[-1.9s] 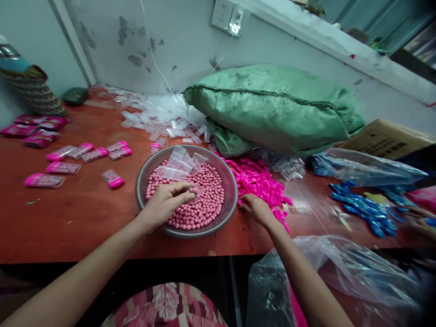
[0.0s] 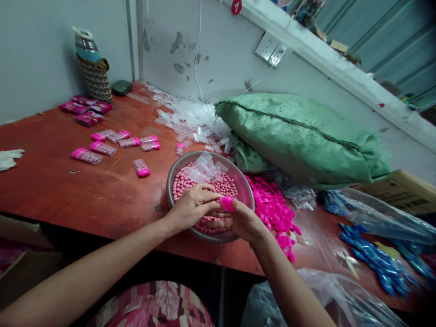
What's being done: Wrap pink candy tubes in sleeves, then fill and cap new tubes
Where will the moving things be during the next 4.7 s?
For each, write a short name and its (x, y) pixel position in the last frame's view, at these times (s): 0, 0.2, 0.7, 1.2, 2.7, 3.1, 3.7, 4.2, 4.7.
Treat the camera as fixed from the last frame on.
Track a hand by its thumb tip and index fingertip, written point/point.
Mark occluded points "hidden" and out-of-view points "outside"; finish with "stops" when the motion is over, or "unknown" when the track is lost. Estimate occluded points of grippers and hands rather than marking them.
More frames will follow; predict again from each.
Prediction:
clear plastic candy tube: (217, 202) (216, 201) (173, 147) (170, 154) stops
pink flip cap: (227, 203) (226, 203) (184, 144) (175, 151) stops
clear plastic candy tube: hidden hidden (218, 172) (220, 185) (211, 190) (216, 194) (226, 197) (215, 196) (213, 200)
pink flip cap: hidden hidden hidden hidden hidden (273, 232) (237, 203) (226, 195) (223, 200)
left hand: (219, 203)/(227, 197) (219, 202)/(227, 200) (176, 152)/(176, 140) (198, 182)/(201, 172) (218, 190)/(216, 182) (222, 190)/(219, 187) (223, 198)/(226, 194) (220, 199)/(225, 200) (217, 202)/(223, 200)
right hand: (232, 201)/(218, 200) (228, 200)/(218, 200) (219, 176)/(221, 171) (225, 187)/(220, 185) (242, 210)/(240, 198) (272, 235)/(274, 238) (234, 208)/(234, 198) (225, 202)/(222, 188) (221, 208)/(217, 190)

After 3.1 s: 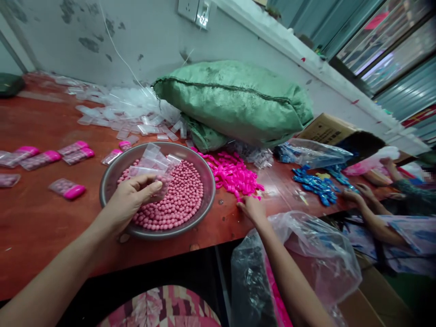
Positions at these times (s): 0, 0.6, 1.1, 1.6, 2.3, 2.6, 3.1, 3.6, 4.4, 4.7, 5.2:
clear plastic candy tube: (159, 189) (181, 186) (180, 187) (180, 193) (174, 188) (171, 183) (176, 191) (123, 150) (85, 168) stops
pink flip cap: (240, 199) (195, 188) (190, 182) (189, 189) (182, 185) (188, 180) (188, 187) (134, 143) (97, 170) stops
clear plastic candy tube: hidden hidden hidden hidden hidden hidden hidden (164, 161) (175, 178) (152, 179) (171, 188)
left hand: (163, 183)/(165, 180) (163, 192)/(171, 185) (160, 195)/(169, 192) (159, 199)/(167, 194) (154, 193)/(164, 193) (152, 188)/(162, 180) (155, 195)/(163, 189) (92, 157)/(97, 144) (136, 183)/(142, 174) (146, 183)/(155, 177) (139, 181)/(146, 173)
right hand: (239, 202)/(242, 204) (182, 197)/(180, 187) (168, 195)/(163, 181) (166, 203)/(157, 185) (161, 199)/(152, 178) (184, 191)/(180, 173) (165, 188)/(156, 196) (167, 163)/(168, 158) (179, 180)/(177, 178) (150, 191)/(152, 181) (173, 190)/(172, 194)

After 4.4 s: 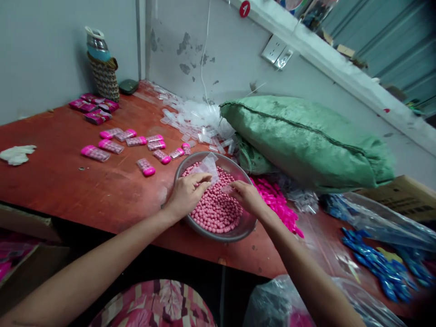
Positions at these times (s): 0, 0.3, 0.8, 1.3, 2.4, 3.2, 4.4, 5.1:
clear plastic candy tube: (228, 189) (222, 184) (218, 196) (223, 188) (208, 191) (211, 192) (217, 199) (217, 198)
pink flip cap: hidden hidden hidden hidden hidden (256, 236) (224, 200) (234, 203)
left hand: (210, 183)/(214, 177) (219, 186)/(223, 183) (213, 182)/(217, 177) (220, 191)/(223, 184) (227, 194)/(222, 188) (226, 195)/(225, 188) (222, 201)/(227, 199) (225, 200)/(231, 197)
right hand: (231, 192)/(229, 189) (218, 193)/(217, 185) (220, 198)/(218, 201) (222, 199)/(222, 192) (291, 250)/(293, 252) (262, 238)/(261, 242) (228, 208)/(223, 192) (248, 207)/(237, 194)

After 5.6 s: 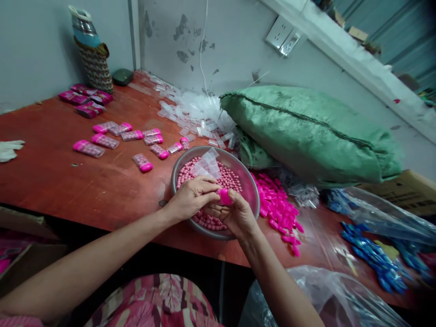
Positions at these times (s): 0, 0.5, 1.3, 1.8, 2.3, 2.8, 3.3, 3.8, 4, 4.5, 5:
clear plastic candy tube: (215, 195) (183, 175) (133, 144) stops
pink flip cap: (225, 197) (190, 179) (137, 151) stops
clear plastic candy tube: hidden (210, 178) (217, 177) (229, 192) (219, 177) (208, 195) (222, 184) (225, 190) (224, 191) (223, 188) (214, 187)
clear plastic candy tube: hidden hidden (230, 176) (253, 175) (227, 185) stops
left hand: (220, 195)/(227, 193) (178, 141)/(177, 128) (221, 175)/(213, 171) (231, 196)/(228, 199) (220, 186)/(220, 168) (203, 172)/(207, 164) (221, 187)/(224, 185) (221, 192)/(227, 190) (223, 195)/(228, 190) (226, 189)/(224, 184) (228, 187)/(222, 181)
right hand: (228, 192)/(219, 191) (214, 176)/(214, 174) (236, 183)/(235, 175) (268, 170)/(262, 172) (225, 180)/(222, 172) (212, 201)/(207, 204) (222, 192)/(225, 185) (229, 195)/(224, 186) (228, 197)/(223, 189) (235, 191)/(231, 192) (299, 234)/(296, 233)

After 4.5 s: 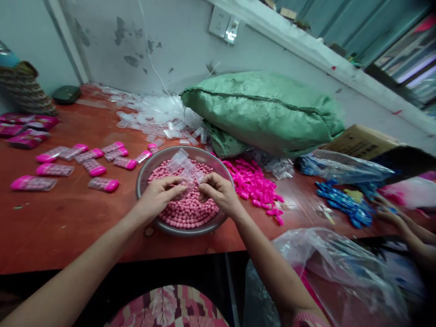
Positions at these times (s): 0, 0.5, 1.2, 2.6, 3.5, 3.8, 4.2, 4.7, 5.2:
clear plastic candy tube: (187, 185) (173, 186) (185, 187) (189, 187) (181, 175) (147, 169) (98, 159) stops
pink flip cap: hidden (277, 206) (272, 208) (207, 186) (190, 171) (155, 168) (105, 163) stops
clear plastic candy tube: (202, 180) (202, 180) (202, 180) (202, 180) (200, 180) (199, 180) (191, 182) (194, 187) (204, 182)
left hand: (188, 186)/(189, 182) (190, 184)/(187, 179) (190, 186)/(190, 183) (184, 191)/(191, 184) (169, 178)/(174, 168) (133, 156)/(127, 136) (186, 185)/(190, 171) (187, 187)/(191, 186) (169, 168)/(172, 162)
right hand: (198, 185)/(197, 187) (276, 205)/(274, 205) (265, 200)/(267, 197) (208, 190)/(206, 183) (194, 174)/(184, 178) (200, 184)/(208, 182) (198, 185)/(201, 182) (197, 189)/(194, 184) (210, 185)/(208, 181)

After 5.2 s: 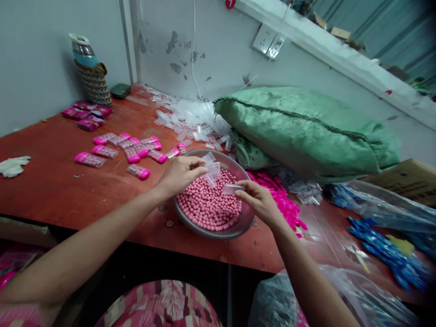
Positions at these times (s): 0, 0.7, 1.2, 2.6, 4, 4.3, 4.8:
clear plastic candy tube: (233, 189) (210, 194) (219, 189) (220, 190) (213, 193) (212, 200) (209, 187)
pink flip cap: hidden hidden hidden (286, 220) (221, 194) (219, 201) (223, 190)
left hand: (206, 168)/(208, 163) (201, 172)/(206, 168) (214, 194)/(218, 190) (221, 192)/(219, 187) (217, 197)/(224, 196) (215, 203)/(221, 204) (216, 188)/(220, 183)
right hand: (240, 193)/(237, 188) (213, 202)/(209, 207) (213, 201)/(215, 193) (288, 216)/(282, 213) (222, 201)/(219, 191) (221, 208)/(213, 197) (241, 212)/(241, 191)

